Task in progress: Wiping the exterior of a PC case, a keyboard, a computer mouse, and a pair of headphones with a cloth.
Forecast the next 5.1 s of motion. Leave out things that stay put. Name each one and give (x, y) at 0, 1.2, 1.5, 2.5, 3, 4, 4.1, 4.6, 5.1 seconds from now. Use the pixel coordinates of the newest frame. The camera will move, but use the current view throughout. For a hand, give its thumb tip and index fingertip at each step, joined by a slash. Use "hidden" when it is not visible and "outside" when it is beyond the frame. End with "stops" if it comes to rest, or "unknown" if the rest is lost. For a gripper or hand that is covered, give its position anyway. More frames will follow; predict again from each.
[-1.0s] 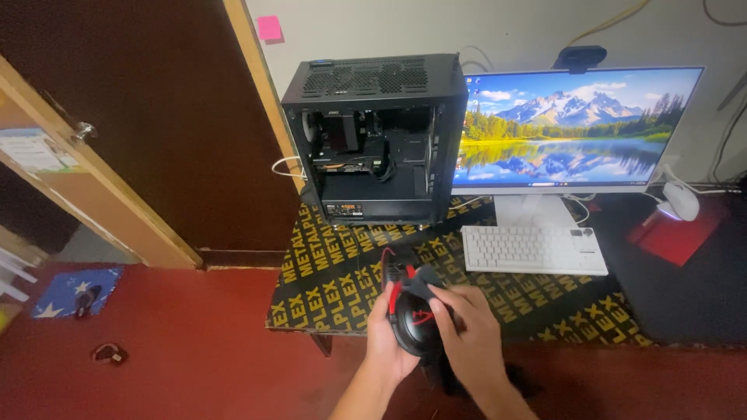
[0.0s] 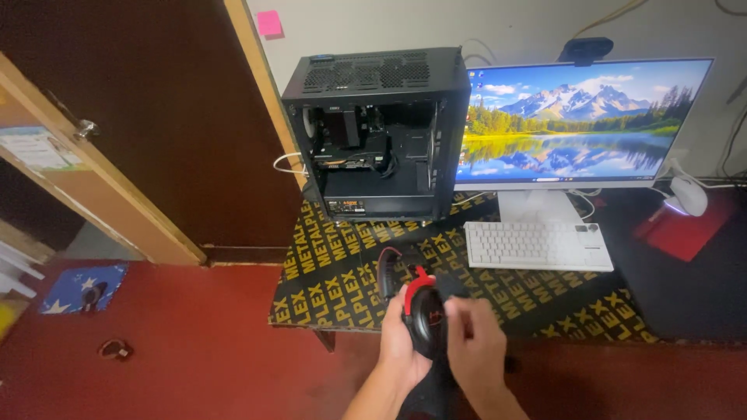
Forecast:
black and red headphones: (418, 306) (404, 300) (429, 310) (417, 322) (417, 313) (415, 303) (404, 306) (414, 331) (409, 327)
dark cleaning cloth: (446, 338) (526, 346) (442, 377) (422, 382) (453, 353) (411, 365) (429, 367) (457, 362) (439, 363)
left hand: (401, 286)/(430, 281) (386, 265)/(426, 264) (418, 278)/(433, 276) (430, 293)/(415, 272) (398, 270)/(410, 289) (396, 287)/(394, 306) (385, 272)/(384, 294) (420, 268)/(417, 299) (412, 267)/(417, 296)
right hand: (441, 315)/(445, 312) (554, 302)/(542, 302) (465, 299)/(449, 295) (420, 341)/(405, 335) (454, 336)/(440, 341) (428, 369)/(424, 335) (441, 374)/(429, 346) (458, 307)/(440, 282) (454, 318)/(438, 301)

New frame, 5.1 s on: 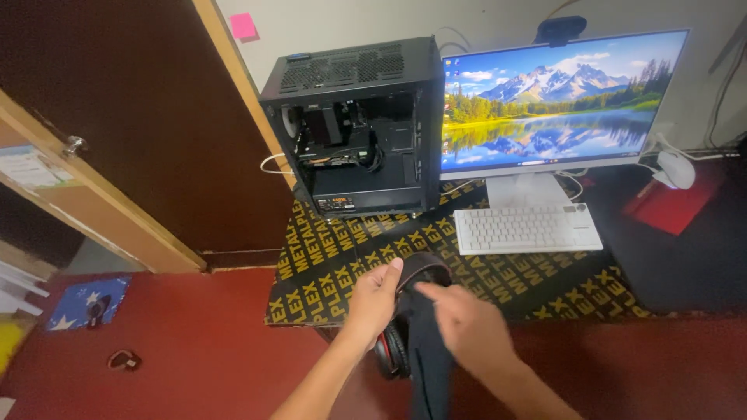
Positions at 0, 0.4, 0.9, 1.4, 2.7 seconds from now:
black and red headphones: (397, 322) (399, 292) (350, 272) (363, 280) (391, 280)
dark cleaning cloth: (428, 356) (437, 385) (475, 360) (475, 368) (451, 355)
left hand: (396, 262)/(403, 290) (364, 245)/(378, 270) (293, 237)/(315, 259) (307, 253)/(329, 270) (326, 268)/(351, 281)
right hand: (441, 310)/(424, 294) (453, 375)/(436, 358) (554, 382)/(544, 377) (534, 377)/(524, 372) (453, 338)/(448, 318)

